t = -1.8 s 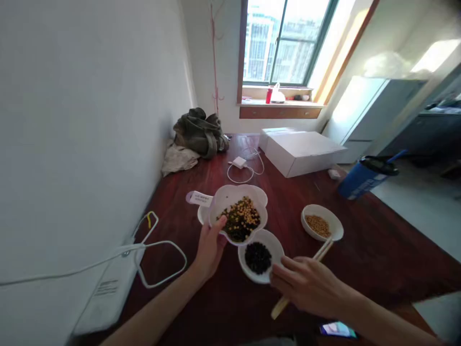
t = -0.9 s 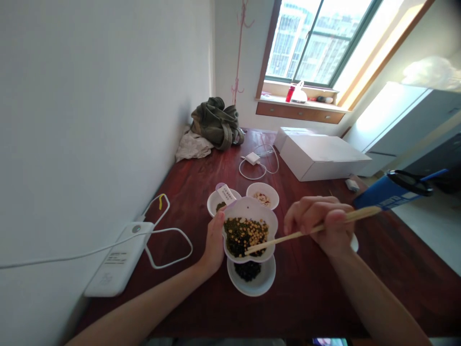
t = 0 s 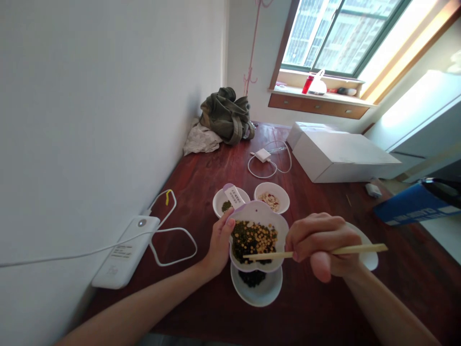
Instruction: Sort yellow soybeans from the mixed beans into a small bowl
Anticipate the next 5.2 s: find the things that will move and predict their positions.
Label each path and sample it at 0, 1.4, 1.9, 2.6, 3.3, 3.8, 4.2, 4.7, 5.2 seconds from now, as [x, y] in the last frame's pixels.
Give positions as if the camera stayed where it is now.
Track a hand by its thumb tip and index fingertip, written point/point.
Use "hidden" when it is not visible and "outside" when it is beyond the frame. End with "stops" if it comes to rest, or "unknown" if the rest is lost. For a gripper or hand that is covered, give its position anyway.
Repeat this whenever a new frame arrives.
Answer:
pair of wooden chopsticks: [313, 253] [329, 258] [286, 260] [285, 260] [292, 262] [383, 233] [364, 247] [326, 275] [320, 273]
right hand: [318, 290]/[296, 266] [306, 308]/[293, 297] [265, 269]/[257, 269] [272, 267]/[257, 272] [272, 267]/[262, 271] [348, 227]/[354, 237] unknown

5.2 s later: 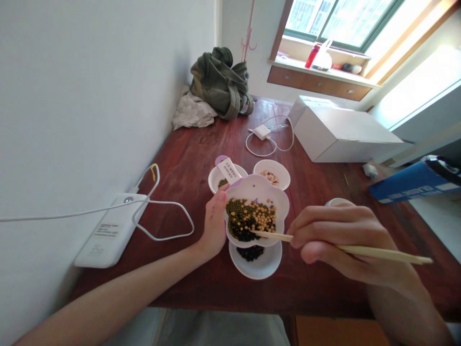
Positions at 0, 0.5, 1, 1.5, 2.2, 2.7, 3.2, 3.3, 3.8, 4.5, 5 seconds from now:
pair of wooden chopsticks: [331, 247] [316, 216] [312, 217] [315, 217] [310, 229] [298, 224] [295, 224] [296, 223] [298, 221] [295, 227] [296, 223]
right hand: [301, 254]/[300, 258] [304, 228]/[298, 231] [302, 225]/[294, 233] [301, 227]/[297, 231] [318, 228]/[298, 236] [312, 213]/[293, 227] [309, 208]/[295, 226] [308, 209]/[295, 226] [318, 207]/[300, 224] [314, 213]/[294, 228] [314, 210]/[296, 225]

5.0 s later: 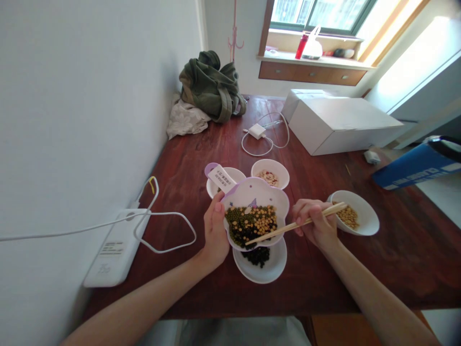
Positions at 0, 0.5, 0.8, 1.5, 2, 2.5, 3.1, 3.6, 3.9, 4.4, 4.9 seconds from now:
pair of wooden chopsticks: [297, 224] [315, 217] [320, 223] [318, 225] [305, 229] [315, 223] [318, 226] [312, 227] [306, 228] stops
right hand: [313, 209]/[298, 226] [343, 198]/[317, 219] [340, 208]/[316, 226] [352, 215]/[315, 229] [332, 220]/[301, 231] [350, 210]/[313, 228] [348, 211]/[314, 230] [340, 210]/[310, 229] stops

